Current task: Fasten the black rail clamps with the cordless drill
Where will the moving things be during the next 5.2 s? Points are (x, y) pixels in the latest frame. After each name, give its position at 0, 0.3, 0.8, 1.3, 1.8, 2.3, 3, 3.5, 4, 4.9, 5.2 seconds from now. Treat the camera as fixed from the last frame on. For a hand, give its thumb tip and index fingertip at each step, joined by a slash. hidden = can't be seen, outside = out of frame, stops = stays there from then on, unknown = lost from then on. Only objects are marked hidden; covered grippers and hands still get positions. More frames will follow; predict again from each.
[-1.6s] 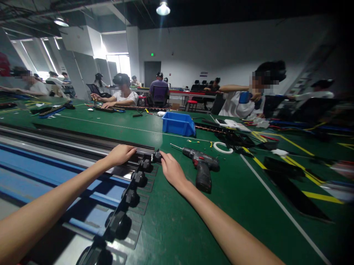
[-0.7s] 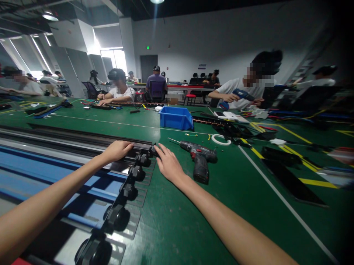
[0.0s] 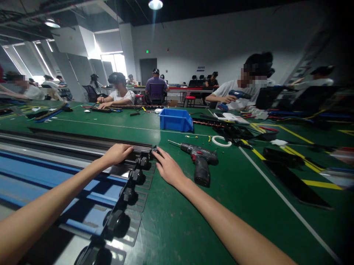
right hand: (159, 164)/(153, 152) (160, 164)/(152, 153) (158, 166)/(153, 155) (157, 165)/(154, 154) (157, 158)/(156, 148) (155, 155)/(153, 148) (154, 156)/(153, 148) (193, 139)/(193, 137) (217, 152)/(218, 152) (168, 136)/(166, 135) (168, 140)/(167, 136)

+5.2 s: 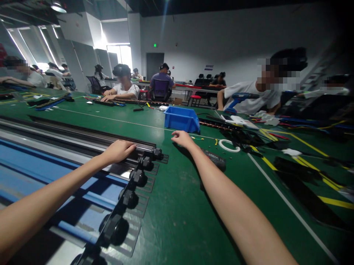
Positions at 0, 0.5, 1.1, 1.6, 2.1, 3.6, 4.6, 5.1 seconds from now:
black and red cordless drill: (215, 160) (215, 160) (215, 160) (215, 160) (210, 166) (270, 177) (211, 154) (213, 152)
left hand: (137, 145)/(132, 152) (137, 146)/(130, 152) (137, 146)/(131, 152) (137, 146)/(131, 152) (136, 145)/(133, 151) (136, 145)/(133, 151) (137, 145)/(133, 151) (157, 148)/(153, 147)
right hand: (173, 139)/(171, 135) (173, 140)/(170, 138) (172, 140)/(170, 140) (173, 140)/(172, 141) (204, 146)/(206, 151) (260, 163)/(244, 161) (209, 147)/(200, 155) (205, 149)/(200, 159)

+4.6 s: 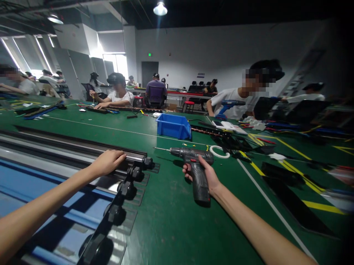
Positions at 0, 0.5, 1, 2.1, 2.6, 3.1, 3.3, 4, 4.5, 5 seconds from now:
black and red cordless drill: (195, 165) (195, 168) (194, 168) (194, 167) (192, 168) (190, 169) (193, 170) (233, 185) (229, 182) (218, 189)
left hand: (127, 155)/(122, 161) (146, 158)/(143, 157) (145, 162)/(142, 161) (145, 163)/(139, 165) (145, 163)/(139, 166) (145, 162)/(139, 166) (146, 163)/(140, 165) (192, 176)/(190, 171) (197, 171)/(197, 172) (154, 162)/(151, 162)
right hand: (197, 156)/(188, 164) (194, 158)/(188, 169) (193, 158)/(187, 168) (187, 160)/(184, 169) (186, 159)/(184, 169) (187, 159)/(182, 170) (190, 160)/(184, 170) (245, 179)/(234, 181) (243, 175)/(233, 180) (228, 185)/(216, 195)

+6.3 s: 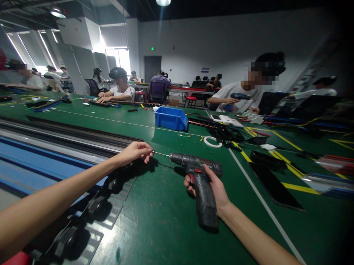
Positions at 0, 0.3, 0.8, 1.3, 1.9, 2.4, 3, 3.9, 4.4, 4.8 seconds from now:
black and red cordless drill: (200, 176) (201, 176) (188, 165) (184, 166) (183, 166) (181, 166) (179, 163) (180, 166) (188, 163) (185, 161)
small screw: (153, 152) (152, 151) (147, 141) (145, 147) hidden hidden hidden hidden hidden hidden
left hand: (152, 150)/(152, 152) (151, 145)/(152, 150) (133, 142)/(136, 142) (132, 148)/(142, 142) (133, 148)/(142, 144) (133, 147)/(142, 144) (133, 147)/(142, 144) (133, 148)/(142, 142) (123, 137)/(119, 144) (121, 138)/(118, 145)
right hand: (201, 166)/(190, 175) (202, 165)/(190, 175) (188, 154)/(178, 162) (184, 157)/(175, 162) (181, 158)/(173, 165) (178, 157)/(171, 165) (173, 156)/(169, 166) (177, 156)/(171, 164) (189, 152)/(181, 155) (186, 154)/(180, 159)

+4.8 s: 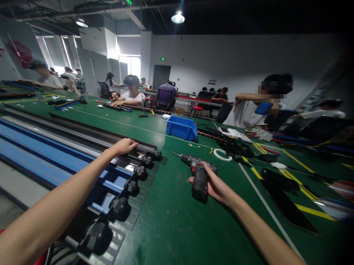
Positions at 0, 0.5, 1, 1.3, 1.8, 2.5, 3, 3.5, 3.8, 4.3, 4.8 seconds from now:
right hand: (202, 166)/(195, 170) (194, 169)/(201, 185) (160, 161)/(164, 152) (157, 164)/(158, 154) (154, 168)/(154, 155) (151, 167)/(152, 154) (151, 168)/(151, 155) (154, 165)/(153, 153) (126, 190)/(120, 178) (78, 258)/(75, 236) (75, 257)/(75, 238)

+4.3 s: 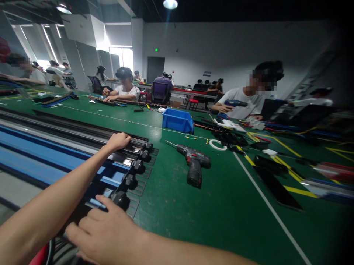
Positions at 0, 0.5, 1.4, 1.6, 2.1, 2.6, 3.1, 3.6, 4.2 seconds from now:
right hand: (77, 252)/(73, 231) (75, 251)/(74, 233) (80, 242)/(78, 232) (80, 243)/(78, 233) (81, 248)/(80, 235) (84, 256)/(84, 237) (81, 256)/(82, 237) (82, 256)/(80, 236) (84, 247)/(74, 230)

